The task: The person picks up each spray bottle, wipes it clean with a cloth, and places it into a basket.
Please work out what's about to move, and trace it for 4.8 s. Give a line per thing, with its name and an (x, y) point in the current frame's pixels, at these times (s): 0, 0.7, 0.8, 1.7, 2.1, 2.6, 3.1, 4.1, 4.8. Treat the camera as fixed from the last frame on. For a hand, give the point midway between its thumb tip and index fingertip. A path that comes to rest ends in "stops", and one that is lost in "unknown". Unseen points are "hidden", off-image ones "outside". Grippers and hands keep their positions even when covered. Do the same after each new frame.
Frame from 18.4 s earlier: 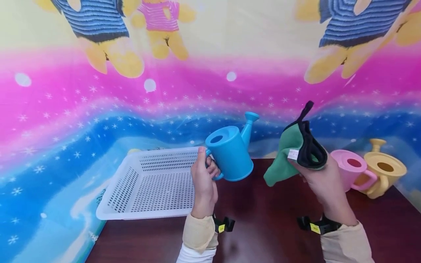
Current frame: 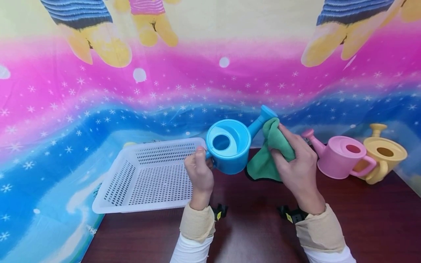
blue watering can: (229, 145) (237, 146) (237, 146) (237, 147) (229, 147) (229, 149) (232, 154) (230, 154) (220, 148)
green cloth: (268, 152) (266, 155) (265, 156) (269, 151) (279, 146) (283, 147) (284, 147) (273, 155) (272, 153)
left hand: (206, 159) (218, 165) (218, 165) (217, 163) (207, 161) (205, 162) (205, 163) (200, 163) (196, 160)
right hand: (278, 136) (273, 139) (271, 141) (278, 135) (289, 131) (288, 134) (291, 134) (281, 139) (279, 139)

